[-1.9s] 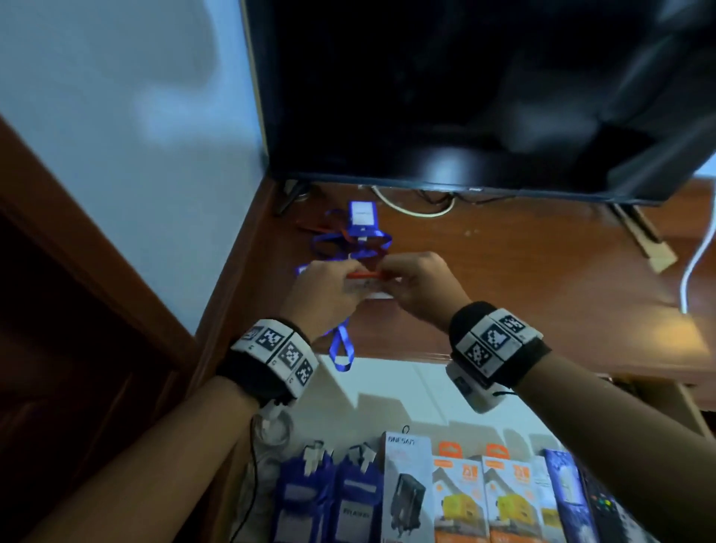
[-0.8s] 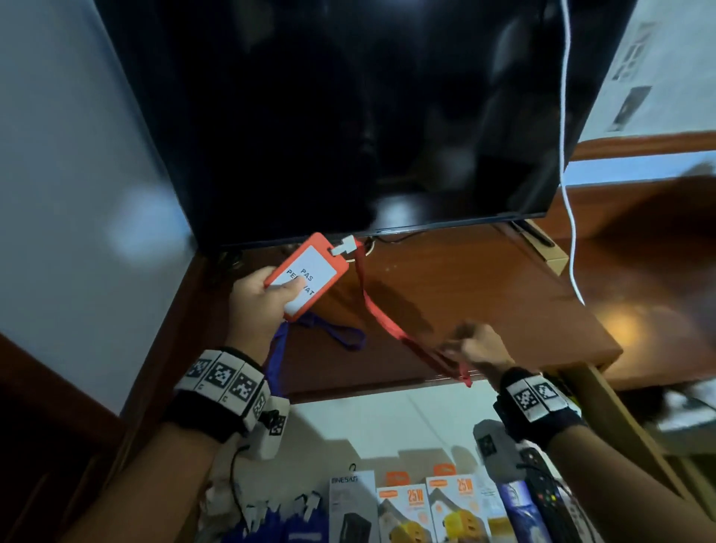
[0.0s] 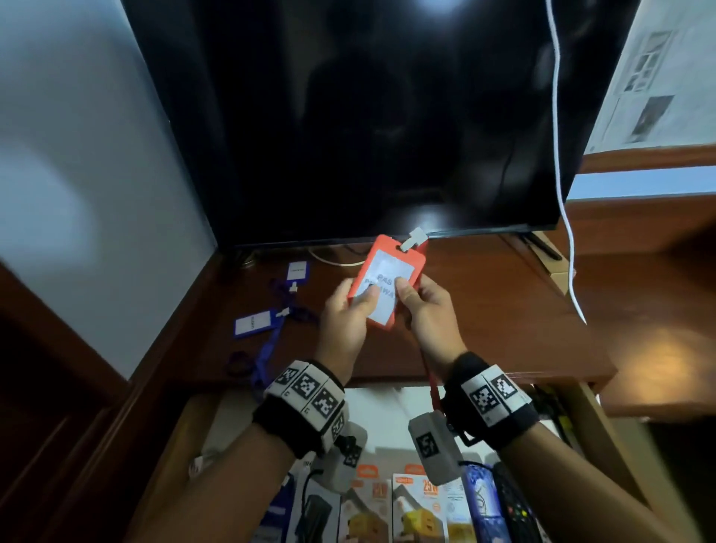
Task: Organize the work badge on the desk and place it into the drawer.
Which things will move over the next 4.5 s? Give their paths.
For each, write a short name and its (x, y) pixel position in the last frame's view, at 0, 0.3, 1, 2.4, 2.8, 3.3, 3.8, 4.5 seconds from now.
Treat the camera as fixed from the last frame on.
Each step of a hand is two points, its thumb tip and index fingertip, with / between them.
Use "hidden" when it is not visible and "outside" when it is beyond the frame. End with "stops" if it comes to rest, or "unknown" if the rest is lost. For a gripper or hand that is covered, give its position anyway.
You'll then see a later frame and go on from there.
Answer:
red badge holder with lanyard: (387, 280) (353, 320) (269, 355) (297, 391) (292, 422) (287, 360) (290, 384) (297, 459)
left hand: (374, 289)/(379, 285) (348, 315)/(338, 246) (241, 355)/(234, 344) (269, 385)/(267, 384) (254, 408)/(251, 403) (257, 365)/(259, 348) (269, 384)/(266, 375) (273, 439)/(276, 436)
right hand: (398, 282)/(385, 280) (357, 301)/(366, 321) (267, 349)/(294, 364) (286, 341)/(290, 363) (305, 375)/(311, 397) (286, 394)/(288, 418) (263, 424)/(263, 450) (285, 416)/(299, 440)

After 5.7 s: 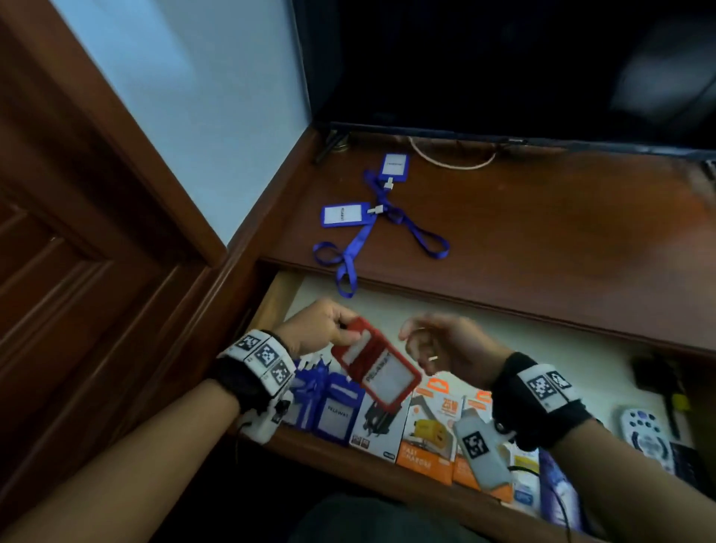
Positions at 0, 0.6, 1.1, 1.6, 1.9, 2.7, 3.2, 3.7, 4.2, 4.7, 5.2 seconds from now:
red badge holder with lanyard: (377, 364) (336, 413) stops
blue badge holder with lanyard: (346, 214) (346, 214) (346, 214) (358, 215) (358, 216) (394, 257) (370, 341) (426, 315) (454, 291) (452, 308) (416, 319)
left hand: (358, 336)/(366, 335) (350, 383)/(338, 381) (385, 263)/(382, 265) (369, 228)/(365, 199) (371, 229)/(365, 199) (414, 270)/(408, 219) (400, 334)/(386, 313) (432, 270)/(416, 280) (434, 254)/(424, 263) (432, 291)/(413, 298) (396, 315)/(385, 316)
right hand: (413, 316)/(403, 337) (460, 254)/(483, 244) (461, 260)/(483, 249) (463, 263)/(485, 251) (464, 265)/(483, 252) (403, 289)/(393, 270) (427, 271)/(440, 286) (480, 283)/(495, 307) (474, 293)/(471, 300) (472, 300)/(476, 309) (432, 311)/(434, 323)

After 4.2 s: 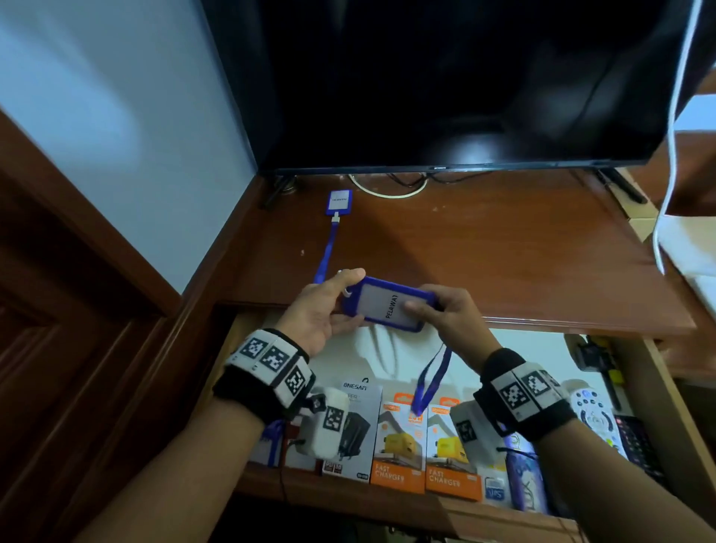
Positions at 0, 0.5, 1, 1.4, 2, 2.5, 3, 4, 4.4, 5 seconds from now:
blue badge holder with lanyard: (389, 303) (391, 319) (363, 335) (336, 294) (364, 393) (360, 337) (347, 331) (338, 310) (322, 359) (295, 435)
left hand: (365, 273)/(360, 282) (369, 306)/(356, 316) (343, 334)/(334, 337) (317, 299)/(313, 298) (337, 384)/(330, 390) (322, 336)/(333, 331) (336, 329)/(327, 338) (294, 308)/(311, 296) (289, 339)/(295, 339) (302, 409)/(287, 399)
right hand: (406, 303)/(405, 310) (408, 310)/(412, 317) (376, 325)/(380, 336) (358, 348)/(363, 365) (352, 360)/(365, 366) (358, 364)/(361, 359) (342, 346)/(351, 365) (306, 336)/(314, 340) (320, 327)/(315, 333) (316, 269)/(341, 256)

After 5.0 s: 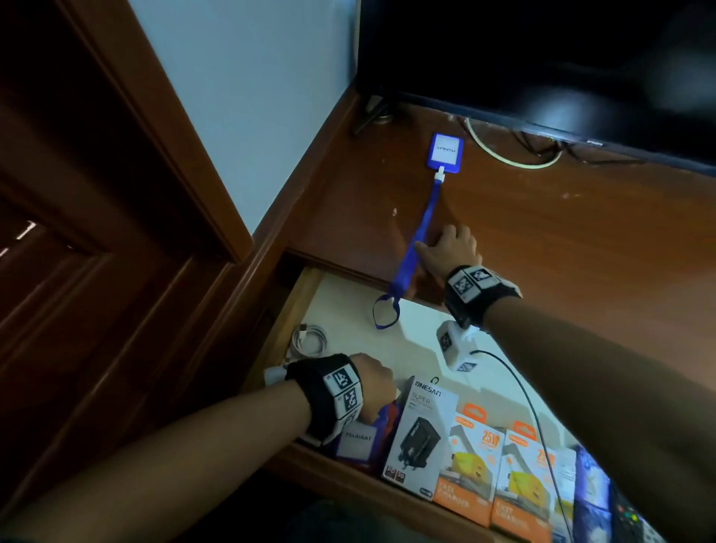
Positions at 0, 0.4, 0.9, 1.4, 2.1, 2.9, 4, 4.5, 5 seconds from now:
blue badge holder with lanyard: (445, 152) (444, 152) (446, 190) (459, 232) (480, 292) (466, 318) (459, 298) (453, 318) (453, 331)
left hand: (378, 412)/(368, 402) (388, 418)/(379, 399) (411, 377)/(413, 356) (457, 292)/(485, 259) (486, 314)/(502, 280) (497, 303)/(504, 289) (446, 296)/(455, 294) (432, 339)/(424, 315) (421, 353)/(419, 351)
right hand: (415, 241)/(444, 230) (434, 247)/(442, 238) (467, 301)/(471, 301) (536, 304)/(551, 310) (628, 339)/(642, 344) (576, 352)/(577, 362) (547, 361)/(534, 390) (494, 373)/(515, 429) (492, 393)/(500, 443)

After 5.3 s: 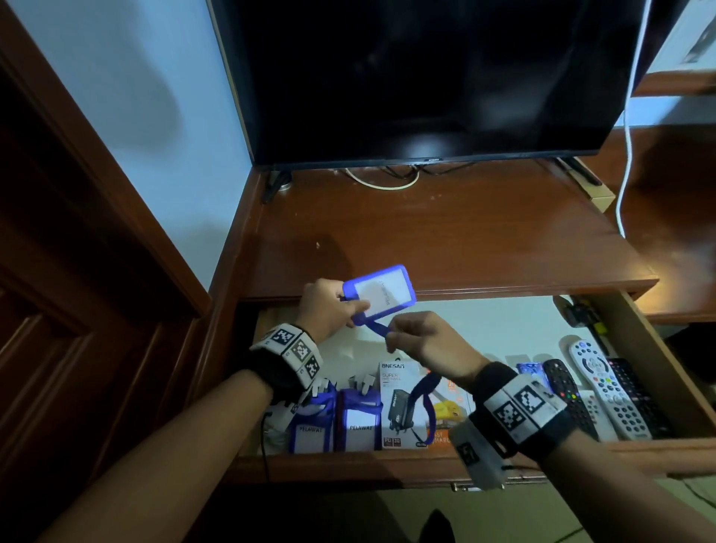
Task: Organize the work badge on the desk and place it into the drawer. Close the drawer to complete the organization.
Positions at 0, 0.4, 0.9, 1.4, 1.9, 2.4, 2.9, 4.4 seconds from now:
blue badge holder with lanyard: (379, 294) (406, 373) (398, 312) (391, 320) (399, 399) (393, 409) (379, 376) (319, 418)
left hand: (366, 305)/(358, 306) (381, 364)/(379, 358) (373, 314)/(374, 313) (371, 314)/(353, 328) (377, 380)/(377, 379) (366, 385)/(379, 379) (355, 360)/(366, 350) (323, 412)/(329, 388)
right hand: (390, 338)/(396, 353) (408, 321)/(434, 333) (399, 347)/(415, 361) (374, 353)/(386, 376) (403, 356)/(414, 367) (396, 382)/(396, 389) (372, 383)/(363, 394) (444, 450)/(458, 445)

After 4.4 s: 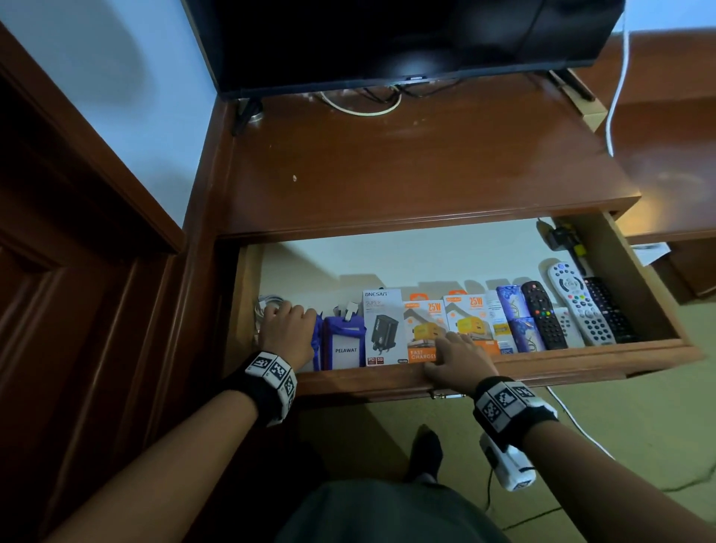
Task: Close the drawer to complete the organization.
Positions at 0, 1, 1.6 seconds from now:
wooden desk drawer: (442, 308) (478, 283) (447, 213)
left hand: (308, 337)/(313, 315) (400, 390)/(397, 361) (385, 289)/(401, 230)
right hand: (423, 363)/(436, 358) (511, 383)/(487, 352) (499, 283)/(465, 219)

